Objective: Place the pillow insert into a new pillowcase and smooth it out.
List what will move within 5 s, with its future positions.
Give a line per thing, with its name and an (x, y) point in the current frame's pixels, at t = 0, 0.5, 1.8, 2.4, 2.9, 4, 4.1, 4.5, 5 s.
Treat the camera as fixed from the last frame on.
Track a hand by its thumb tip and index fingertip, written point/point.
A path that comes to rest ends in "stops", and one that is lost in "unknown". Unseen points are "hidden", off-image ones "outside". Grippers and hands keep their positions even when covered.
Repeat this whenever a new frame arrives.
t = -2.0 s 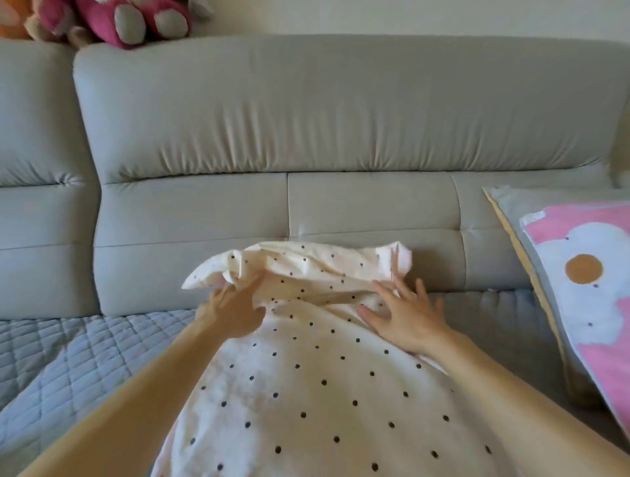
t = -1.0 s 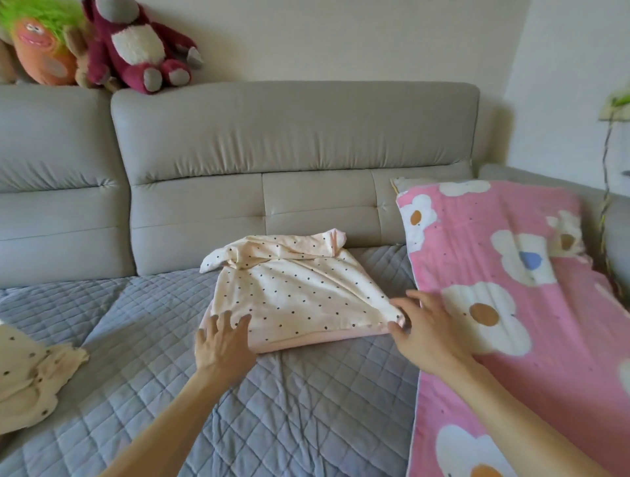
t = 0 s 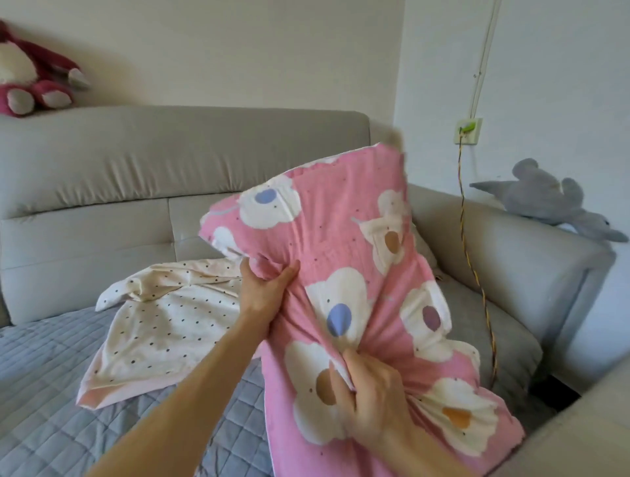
cream polka-dot pillowcase: (172, 329) (172, 329) (193, 307) (188, 289) (200, 297) (197, 290) (194, 290) (182, 267) (218, 265)
pink flower-print pillow: (359, 329) (287, 327) (232, 418) (225, 409) (224, 421) (225, 407) (228, 400) (228, 364) (259, 376)
left hand: (305, 260)/(266, 255) (196, 274)/(178, 271) (236, 319)/(235, 321) (230, 316)/(248, 314) (276, 317)/(281, 310) (276, 289)/(274, 293) (278, 285)/(277, 289) (287, 258)/(288, 261) (84, 303)/(95, 289)
right hand: (337, 368)/(351, 386) (277, 197)/(332, 174) (280, 372)/(285, 345) (280, 348)/(277, 333) (290, 388)/(288, 355) (273, 342)/(294, 329) (276, 337)/(294, 325) (272, 301)/(261, 268) (309, 280)/(311, 263)

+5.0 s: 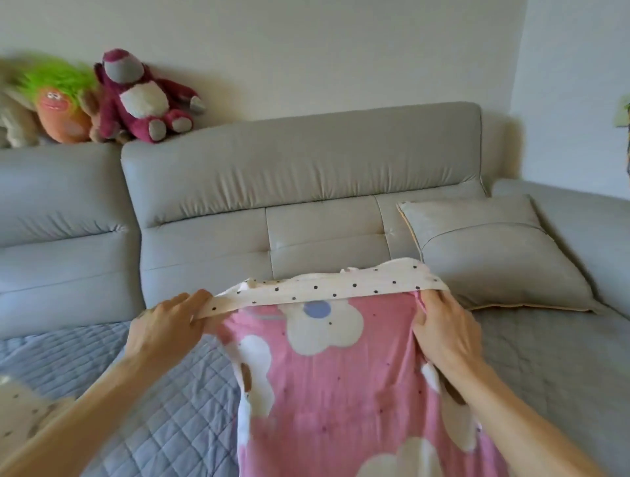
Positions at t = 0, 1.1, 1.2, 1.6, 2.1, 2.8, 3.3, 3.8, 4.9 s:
cream polka-dot pillowcase: (320, 285) (304, 305) (300, 307) (284, 333) (300, 331) (312, 316) (332, 252) (323, 298) (269, 325)
pink flower-print pillow: (354, 403) (388, 421) (382, 428) (426, 428) outside (443, 436) (380, 424) (365, 417) (367, 447)
left hand: (200, 315)/(209, 302) (252, 329)/(267, 343) (260, 331)/(274, 338) (357, 404)/(332, 407) (302, 427)/(286, 438) (433, 290)/(439, 286) (409, 257)/(421, 265) (316, 339)/(309, 316) (259, 371)/(269, 398)
right hand: (423, 308)/(423, 287) (321, 376)/(310, 337) (315, 358)/(294, 332) (357, 322)/(357, 317) (379, 332)/(387, 328) (451, 380)/(457, 364) (360, 316)/(345, 287) (412, 345)/(421, 356) (314, 369)/(299, 348)

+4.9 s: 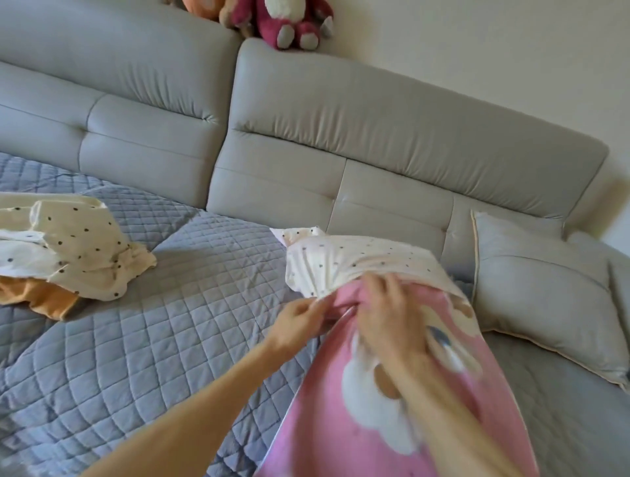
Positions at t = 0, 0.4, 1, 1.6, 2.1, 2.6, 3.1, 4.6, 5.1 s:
cream polka-dot pillowcase: (354, 261) (336, 268) (373, 265) (354, 266) (393, 262) (422, 243) (395, 262) (338, 277) (345, 264)
pink flower-print pillow: (404, 393) (413, 411) (413, 409) (427, 393) (460, 405) (406, 396) (406, 382) (423, 408) (412, 385)
left hand: (330, 294)/(333, 319) (320, 344)/(318, 331) (352, 311)/(342, 307) (449, 286)/(453, 281) (474, 252)/(485, 261) (496, 289)/(510, 299) (366, 301)/(367, 281) (327, 410)/(309, 397) (446, 294)/(447, 279)
right hand: (375, 314)/(369, 292) (332, 335)/(332, 325) (469, 322)/(477, 329) (450, 358)/(466, 335) (482, 342)/(494, 302) (427, 294)/(427, 285) (459, 339)/(463, 348) (363, 339)/(354, 329) (458, 332)/(471, 334)

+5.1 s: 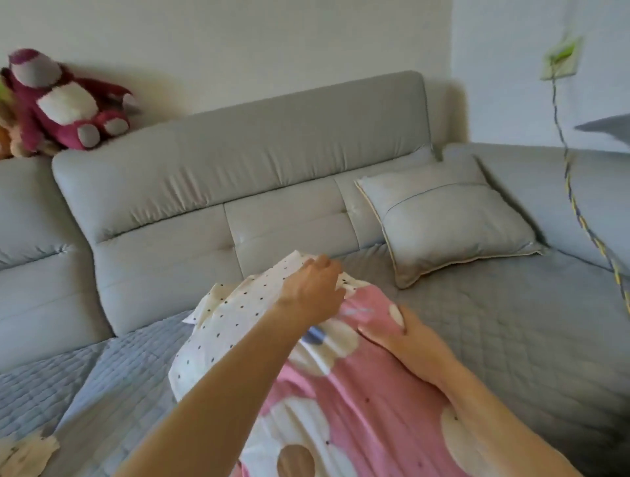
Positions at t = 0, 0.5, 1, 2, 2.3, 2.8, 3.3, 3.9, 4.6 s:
cream polka-dot pillowcase: (236, 320) (267, 296) (238, 285) (250, 269) (279, 286) (238, 315) (172, 299) (229, 335) (244, 302)
pink flower-print pillow: (354, 393) (369, 404) (357, 411) (337, 433) (344, 419) (311, 433) (324, 365) (364, 393) (364, 415)
left hand: (342, 285)/(338, 269) (351, 259)/(351, 272) (331, 264)/(329, 285) (366, 290)/(332, 304) (274, 338)/(273, 317) (189, 419)/(194, 438) (222, 281)/(245, 313) (285, 400)/(285, 416) (305, 302)/(295, 284)
right hand: (359, 320)/(386, 304) (355, 326)/(352, 296) (300, 341)/(286, 322) (289, 333)/(280, 301) (351, 316)/(356, 319) (307, 335)/(320, 317) (322, 297)/(307, 269) (275, 376)/(293, 350) (371, 320)/(387, 302)

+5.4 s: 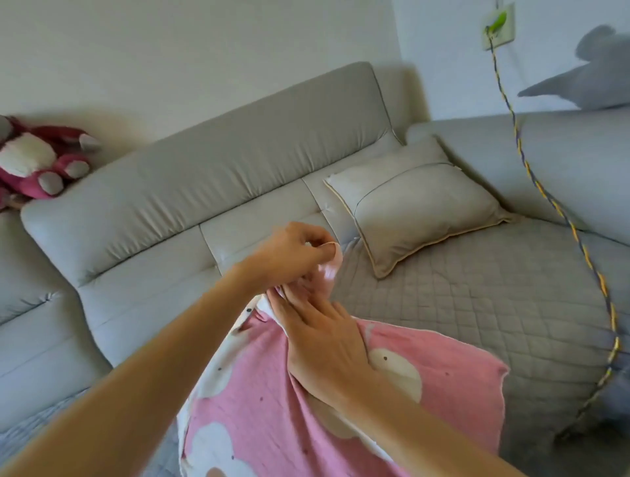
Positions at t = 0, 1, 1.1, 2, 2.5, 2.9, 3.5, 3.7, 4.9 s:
cream polka-dot pillowcase: (241, 320) (307, 252) (299, 258) (261, 312) (267, 283) (283, 272) (316, 260) (314, 278) (183, 320)
pink flower-print pillow: (305, 393) (351, 356) (350, 354) (362, 376) (381, 353) (382, 345) (352, 369) (369, 369) (346, 342)
left hand: (335, 247)/(344, 255) (264, 325)/(267, 336) (264, 335)/(272, 351) (297, 441)/(283, 451) (336, 283)/(331, 270) (377, 246)/(371, 251) (325, 283)/(327, 288) (298, 340)/(286, 331) (247, 364)/(238, 374)
right hand: (293, 325)/(268, 291) (283, 368)/(301, 328) (263, 412)/(279, 360) (310, 406)/(290, 372) (406, 296)/(427, 292) (385, 316)/(395, 276) (346, 293)/(352, 285) (397, 298)/(414, 276) (278, 300)/(291, 308)

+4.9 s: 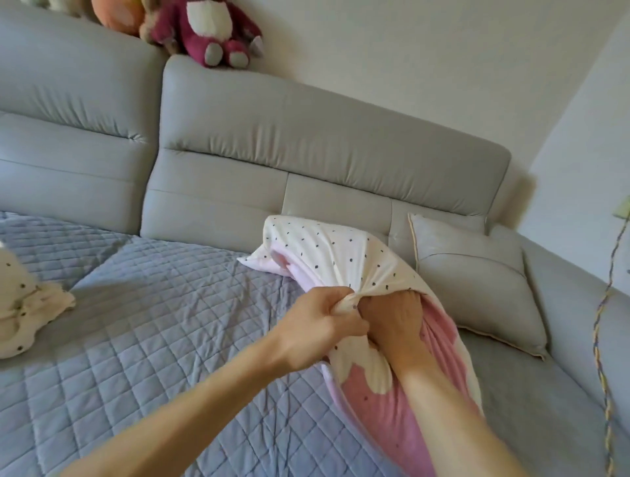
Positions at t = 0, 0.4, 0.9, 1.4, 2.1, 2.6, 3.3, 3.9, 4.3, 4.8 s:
cream polka-dot pillowcase: (330, 256) (315, 288) (342, 278) (327, 282) (385, 263) (357, 284) (328, 268) (323, 294) (349, 277) (338, 281)
pink flower-print pillow: (404, 364) (370, 395) (369, 387) (396, 400) (354, 360) (355, 372) (403, 337) (385, 379) (355, 385) (403, 397)
left hand: (367, 329)/(345, 330) (252, 418)/(233, 420) (332, 332)/(336, 312) (443, 330)/(435, 327) (432, 300)/(432, 310) (279, 330)/(266, 341) (320, 308)/(314, 340) (275, 384)/(250, 419) (356, 327)/(358, 297) (436, 328)/(431, 329)
right hand: (368, 289)/(366, 302) (275, 392)/(283, 365) (433, 376)/(446, 350) (435, 379)/(442, 373) (400, 317)/(399, 310) (437, 355)/(446, 348) (345, 374)/(344, 318) (296, 433)/(292, 365) (433, 398)/(448, 372) (444, 416)/(451, 402)

